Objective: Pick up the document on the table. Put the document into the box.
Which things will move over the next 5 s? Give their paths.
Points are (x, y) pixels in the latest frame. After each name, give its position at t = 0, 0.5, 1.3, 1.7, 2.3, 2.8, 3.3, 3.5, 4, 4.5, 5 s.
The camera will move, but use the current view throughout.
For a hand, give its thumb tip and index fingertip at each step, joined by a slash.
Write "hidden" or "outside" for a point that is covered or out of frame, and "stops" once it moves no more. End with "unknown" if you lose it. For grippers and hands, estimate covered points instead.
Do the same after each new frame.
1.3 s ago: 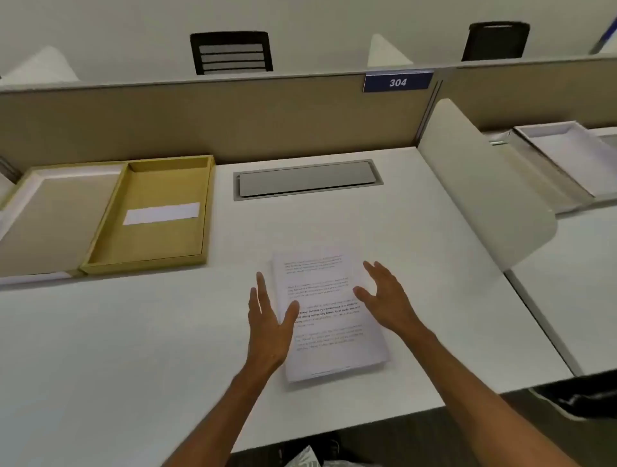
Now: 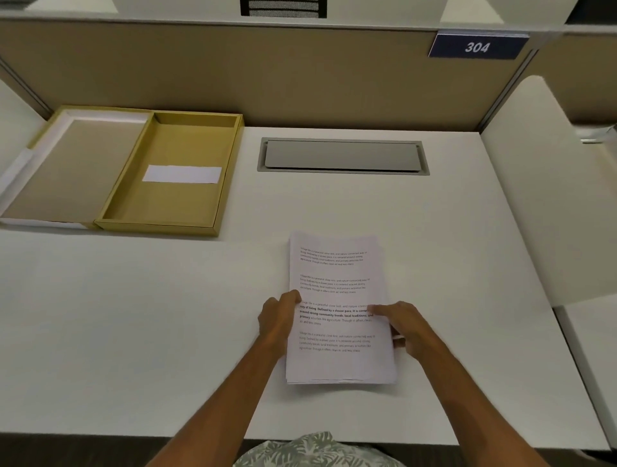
stack of printed white paper: (338, 306) (338, 307) (329, 276) (324, 278) (323, 279) (323, 276) (289, 274) (252, 265) (143, 212) (150, 153) (168, 164)
left hand: (300, 298)/(301, 306) (303, 302)/(299, 298) (277, 294)/(272, 263) (273, 294)/(268, 268) (282, 280)/(262, 255) (264, 294)/(267, 279) (233, 277)/(228, 257) (200, 264)/(197, 246) (109, 201)/(109, 194) (127, 143)/(124, 143) (147, 157)/(143, 159)
right hand: (367, 309)/(374, 312) (374, 305)/(371, 299) (373, 292)/(372, 269) (372, 294)/(369, 275) (361, 288)/(372, 260) (375, 290)/(368, 270) (342, 264)/(339, 251) (305, 252)/(304, 242) (200, 206)/(209, 198) (194, 146)/(199, 145) (202, 157)/(211, 157)

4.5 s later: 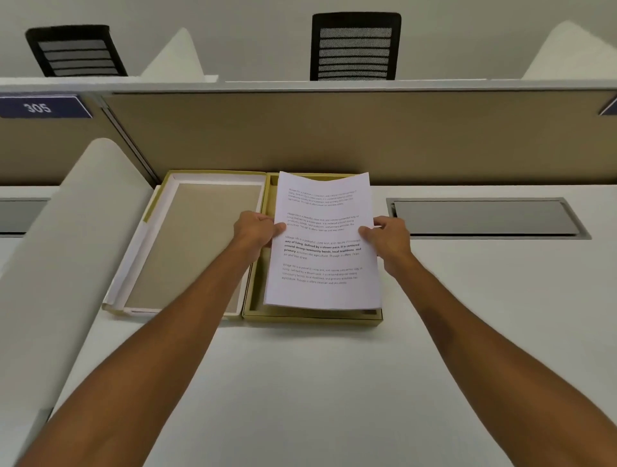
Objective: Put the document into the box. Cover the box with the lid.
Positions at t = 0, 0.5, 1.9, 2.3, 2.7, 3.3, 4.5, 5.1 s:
stack of printed white paper: (323, 241) (314, 241) (306, 247) (306, 247) (306, 247) (306, 247) hidden hidden
yellow box lid with white panel: (188, 243) (188, 243) (198, 244) (194, 243) (208, 207) (296, 219) (315, 245) (316, 249)
left hand: (283, 225)/(275, 224) (280, 231)/(273, 232) (219, 309)/(209, 321) (218, 308)/(200, 315) (235, 309)/(203, 299) (269, 326)/(254, 297) (286, 306)/(264, 279) (278, 252)/(264, 233)
right hand: (361, 226)/(363, 224) (346, 231)/(350, 228) (275, 276)/(272, 262) (264, 273)/(260, 262) (256, 240)/(251, 246) (324, 231)/(335, 243) (366, 276)/(380, 260) (354, 245)/(358, 233)

